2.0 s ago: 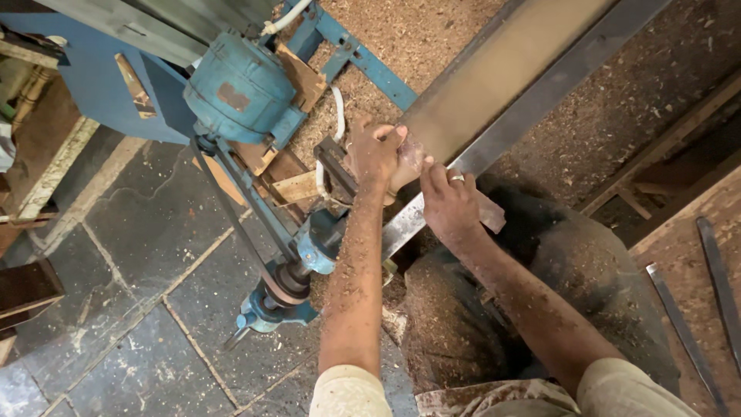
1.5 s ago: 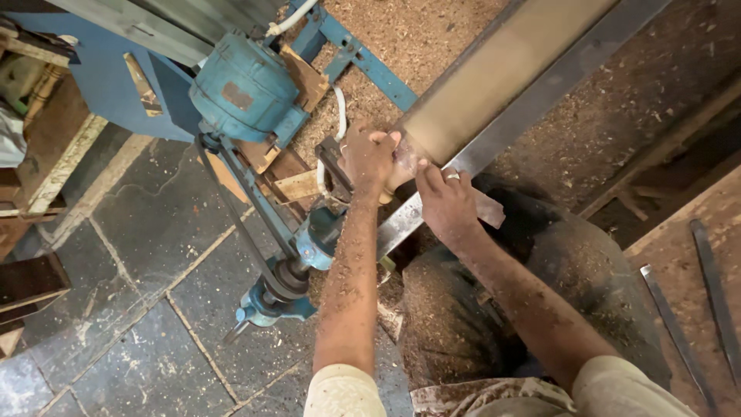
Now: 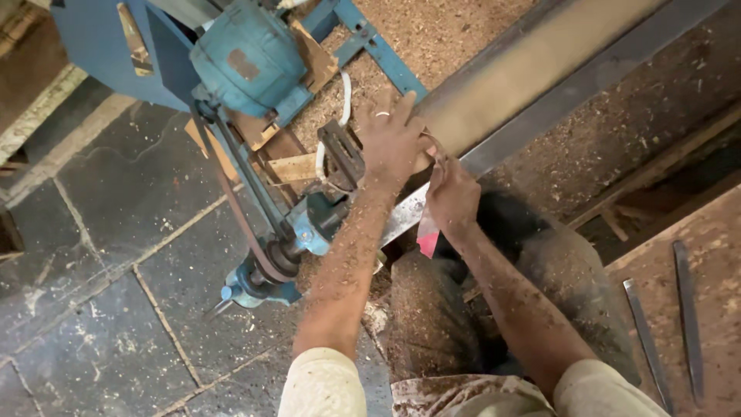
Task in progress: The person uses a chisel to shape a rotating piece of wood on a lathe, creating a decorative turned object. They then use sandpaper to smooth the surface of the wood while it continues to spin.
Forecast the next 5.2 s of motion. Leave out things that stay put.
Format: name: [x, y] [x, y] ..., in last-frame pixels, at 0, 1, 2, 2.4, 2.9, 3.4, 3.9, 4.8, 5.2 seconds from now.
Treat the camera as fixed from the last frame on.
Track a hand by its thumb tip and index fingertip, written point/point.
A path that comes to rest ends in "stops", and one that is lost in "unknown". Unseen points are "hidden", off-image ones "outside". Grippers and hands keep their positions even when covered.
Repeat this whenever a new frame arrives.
red-backed sandpaper strip: [432, 197] [430, 195] [416, 165] [412, 168] [410, 169] [417, 170] [413, 169] [415, 165] [416, 162]
left hand: [429, 144]/[419, 126] [427, 139]/[417, 126] [409, 135]/[407, 136] [403, 141]/[402, 145] [401, 146]/[400, 137] [412, 155]/[409, 142] [410, 149]/[410, 139] [408, 159]/[406, 142] [403, 160]/[399, 141]
right hand: [437, 165]/[443, 173] [441, 164]/[446, 170] [429, 196]/[428, 159] [427, 195]/[425, 161] [424, 197]/[422, 167] [426, 190]/[428, 164] [423, 191]/[424, 166] [428, 185]/[428, 161] [425, 191]/[425, 166]

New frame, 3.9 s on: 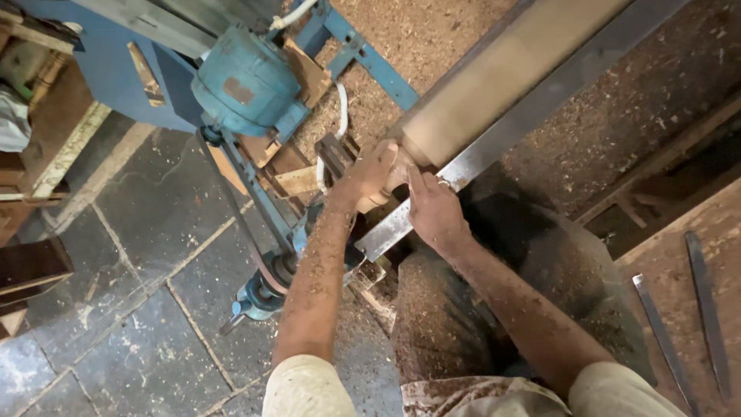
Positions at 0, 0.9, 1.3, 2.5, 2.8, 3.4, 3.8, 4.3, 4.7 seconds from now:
red-backed sandpaper strip: [403, 169] [405, 165] [406, 162] [428, 166] [438, 155] [418, 158] [413, 164] [405, 174] [414, 159]
left hand: [399, 150]/[400, 139] [400, 160]/[397, 142] [394, 161]/[390, 143] [417, 138]/[405, 116] [413, 114]/[399, 102] [407, 136]/[404, 134] [401, 145]/[401, 138] [397, 151]/[400, 140] [408, 137]/[409, 136]
right hand: [413, 190]/[411, 166] [418, 184]/[415, 160] [416, 190]/[413, 166] [430, 156]/[435, 159] [441, 150]/[447, 145] [432, 186]/[426, 154] [429, 192]/[421, 164] [424, 196]/[412, 166] [430, 185]/[424, 155]

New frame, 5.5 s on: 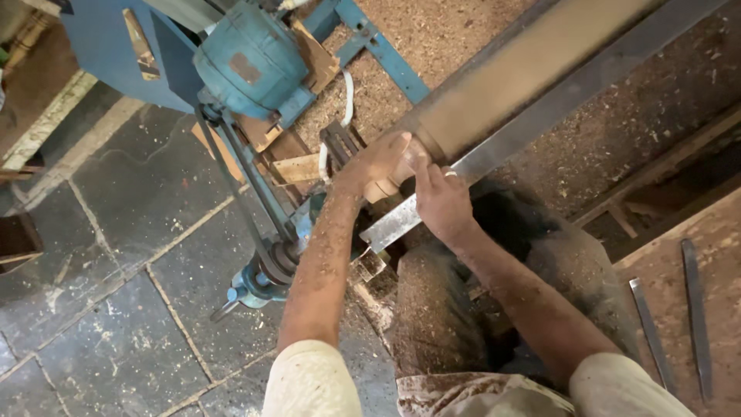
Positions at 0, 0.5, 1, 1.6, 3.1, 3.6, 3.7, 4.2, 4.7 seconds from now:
red-backed sandpaper strip: [413, 159] [404, 174] [436, 181] [435, 193] [446, 186] [424, 167] stops
left hand: [406, 135]/[407, 136] [398, 159]/[393, 147] [410, 138]/[407, 132] [410, 146]/[403, 139] [420, 143]/[413, 127] [416, 160]/[400, 135] [416, 158]/[401, 132] [416, 155]/[401, 129] [418, 150]/[404, 120]
right hand: [425, 182]/[422, 154] [419, 196]/[413, 172] [426, 166]/[428, 163] [418, 167]/[413, 153] [432, 163]/[442, 157] [417, 163]/[418, 158] [418, 161]/[418, 157] stops

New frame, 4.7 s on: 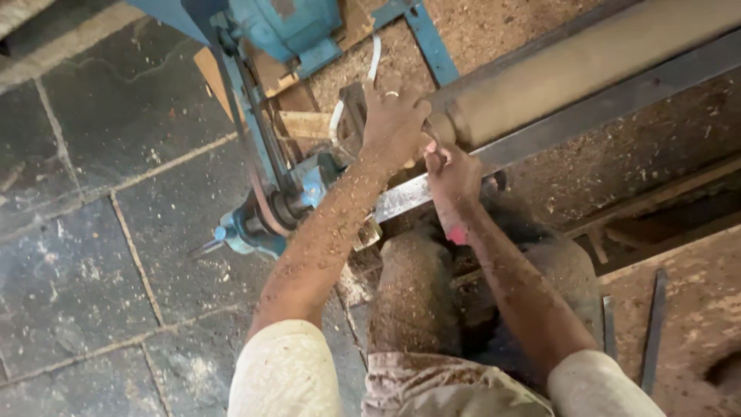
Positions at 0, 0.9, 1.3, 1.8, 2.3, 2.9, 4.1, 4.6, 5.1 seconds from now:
red-backed sandpaper strip: [438, 164] [441, 184] [458, 140] [443, 145] [427, 155] [440, 146] [438, 182] [445, 181] [417, 178]
left hand: [431, 143]/[424, 110] [447, 128]/[449, 99] [454, 120]/[437, 96] [435, 134]/[435, 118] [426, 143]/[424, 125] [429, 137]/[427, 131] [426, 129]/[423, 123] [422, 122]/[420, 101] [412, 174]/[415, 154]
right hand: [428, 150]/[433, 145] [446, 141]/[451, 146] [458, 145]/[465, 133] [442, 182]/[446, 148] [438, 184]/[434, 151] [444, 183]/[441, 146] [429, 159]/[438, 164] [437, 154]/[439, 149] [418, 203]/[422, 170]

